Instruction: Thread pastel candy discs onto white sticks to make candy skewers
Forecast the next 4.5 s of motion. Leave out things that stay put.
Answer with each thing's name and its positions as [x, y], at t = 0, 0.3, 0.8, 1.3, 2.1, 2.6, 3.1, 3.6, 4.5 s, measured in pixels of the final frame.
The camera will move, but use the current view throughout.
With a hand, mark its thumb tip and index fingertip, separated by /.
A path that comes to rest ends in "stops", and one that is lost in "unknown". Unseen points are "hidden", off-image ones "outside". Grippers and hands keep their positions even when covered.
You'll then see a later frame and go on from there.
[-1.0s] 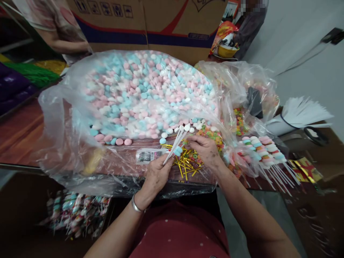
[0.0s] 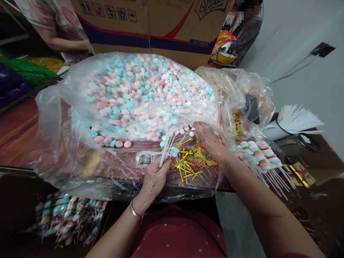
white candy disc: [192, 134] [192, 134] [191, 133] [192, 132] [189, 136] [188, 136] [187, 136] [183, 138] [177, 146]
right hand: [198, 130]/[192, 129] [194, 134]/[191, 136] [193, 135]/[189, 133] [192, 134]/[193, 131] [187, 138]/[192, 135] [189, 135]/[193, 134] [189, 137]/[188, 132] [186, 141]/[181, 135] [195, 138]/[191, 141]

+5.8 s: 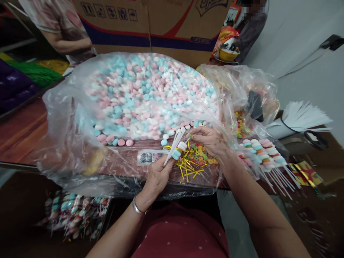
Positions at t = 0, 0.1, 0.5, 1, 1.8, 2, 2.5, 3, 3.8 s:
small gummy ring: [191, 136] [189, 136] [187, 135] [190, 138] [190, 139] [189, 139] [186, 142] [184, 143] hidden
right hand: [190, 136]/[190, 134] [189, 138]/[188, 134] [190, 138]/[186, 134] [192, 137]/[190, 135] [195, 137]/[194, 135] [193, 137]/[192, 136] [192, 145]/[184, 137] [190, 145]/[181, 138] [181, 132]/[177, 131]

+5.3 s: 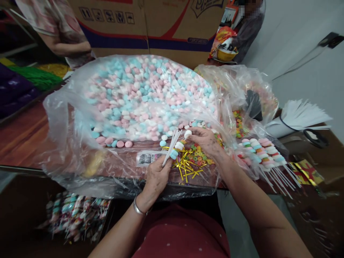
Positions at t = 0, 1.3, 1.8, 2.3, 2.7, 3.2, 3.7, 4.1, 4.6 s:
bunch of white sticks: [171, 147] [170, 147] [160, 145] [156, 150] [152, 153] [157, 150] [158, 149] [155, 146] [153, 145]
skewer with blue and white candies: [177, 149] [178, 147] [173, 144] [176, 149] [176, 149] [275, 153] [269, 152] [260, 153] [260, 153]
white candy disc: [188, 134] [184, 139] [178, 135] [183, 139] [183, 138] hidden hidden hidden hidden
right hand: [186, 136]/[186, 130] [186, 140]/[183, 134] [186, 140]/[186, 126] [172, 149]/[175, 140] [177, 149]/[175, 143] [274, 152]/[270, 147] [267, 150]/[263, 148] [188, 136]/[182, 138] [177, 134]/[172, 131]

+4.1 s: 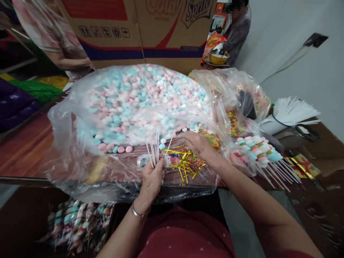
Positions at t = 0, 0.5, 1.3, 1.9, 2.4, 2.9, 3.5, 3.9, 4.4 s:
bunch of white sticks: [154, 149] [152, 148] [154, 148] [157, 147] [158, 147] [163, 148] [172, 149] stops
skewer with pink and blue candies: [169, 146] [164, 143] [165, 146] [168, 145] [170, 146] [174, 146] [179, 147] stops
left hand: [164, 158]/[164, 159] [162, 156]/[163, 164] [163, 156]/[164, 161] [165, 157]/[166, 164] [166, 158]/[166, 166] [167, 160]/[169, 162] [171, 161]/[176, 159] [171, 160]/[176, 161] [170, 162]/[174, 158]
right hand: [185, 138]/[180, 140] [175, 136]/[170, 134] [171, 142]/[170, 142] [190, 132]/[184, 129] [184, 136]/[184, 136] [184, 137]/[185, 137] [185, 135]/[184, 131] [185, 137]/[184, 129] [187, 138]/[181, 132]

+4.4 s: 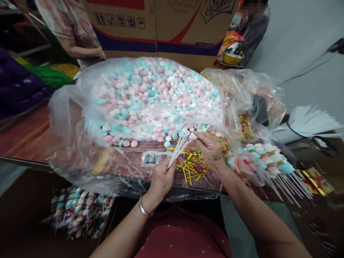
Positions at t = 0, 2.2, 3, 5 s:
bunch of white sticks: [178, 149] hidden [185, 154] [167, 147]
skewer with pink and blue candies: [185, 146] hidden [187, 154] [177, 147]
pink candy disc: [193, 136] hidden hidden [177, 147]
right hand: [195, 139]/[190, 132] [201, 142]/[202, 147] [199, 142]/[199, 140] [190, 134]/[193, 135]

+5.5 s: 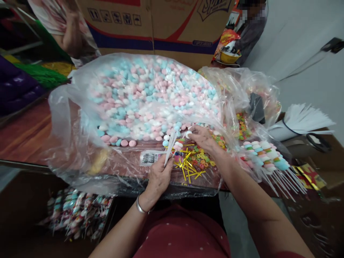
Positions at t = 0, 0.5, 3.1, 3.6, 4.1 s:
bunch of white sticks: [170, 146] [179, 147] hidden [168, 147] [168, 147]
pale blue candy disc: [188, 134] [191, 134] hidden [183, 138] [183, 139]
right hand: [187, 135]/[188, 134] [190, 135]/[192, 132] [202, 138]/[201, 142] [198, 144]/[200, 147] [193, 147]/[189, 146]

